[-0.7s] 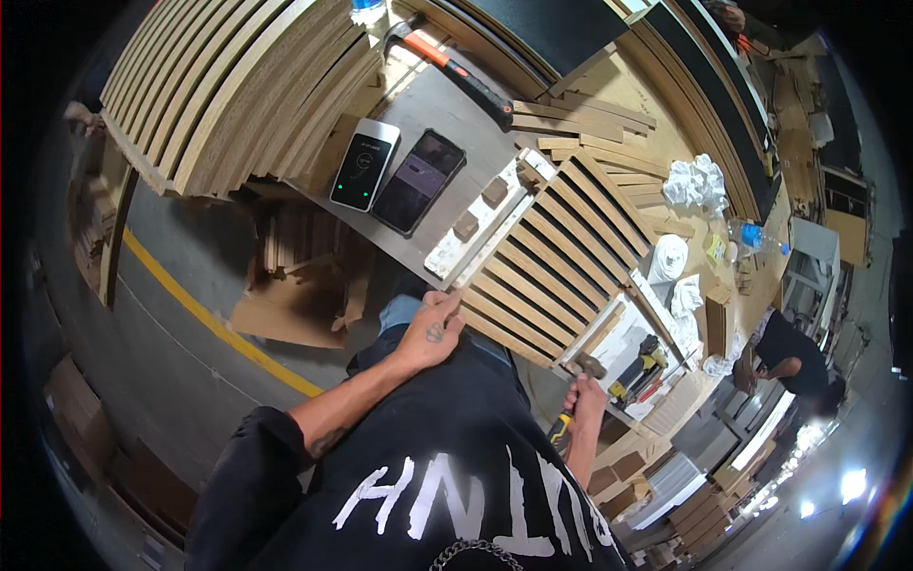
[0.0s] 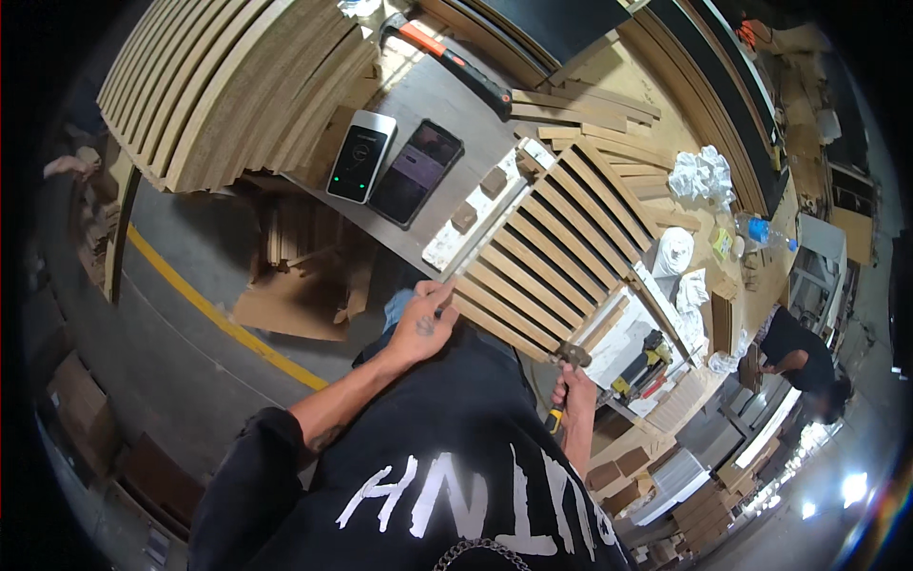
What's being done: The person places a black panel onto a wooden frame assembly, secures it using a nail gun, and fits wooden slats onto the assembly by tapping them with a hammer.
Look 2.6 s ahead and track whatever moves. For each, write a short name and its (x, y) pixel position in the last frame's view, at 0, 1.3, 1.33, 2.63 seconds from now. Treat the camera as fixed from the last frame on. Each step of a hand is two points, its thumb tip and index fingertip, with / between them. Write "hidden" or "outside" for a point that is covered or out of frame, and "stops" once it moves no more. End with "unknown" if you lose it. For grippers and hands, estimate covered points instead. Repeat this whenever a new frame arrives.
slatted wooden panel assembly: (549, 251) (593, 284) (587, 285) (559, 271)
small hammer with yellow and black handle: (564, 390) (542, 414) (531, 412) (562, 397)
left hand: (455, 312)/(456, 280) (633, 222)/(628, 205) (635, 230)/(632, 210) (632, 279)/(646, 266)
right hand: (569, 365)/(566, 372) (580, 382)/(576, 381) (563, 383)/(559, 381) (567, 372)/(568, 368)

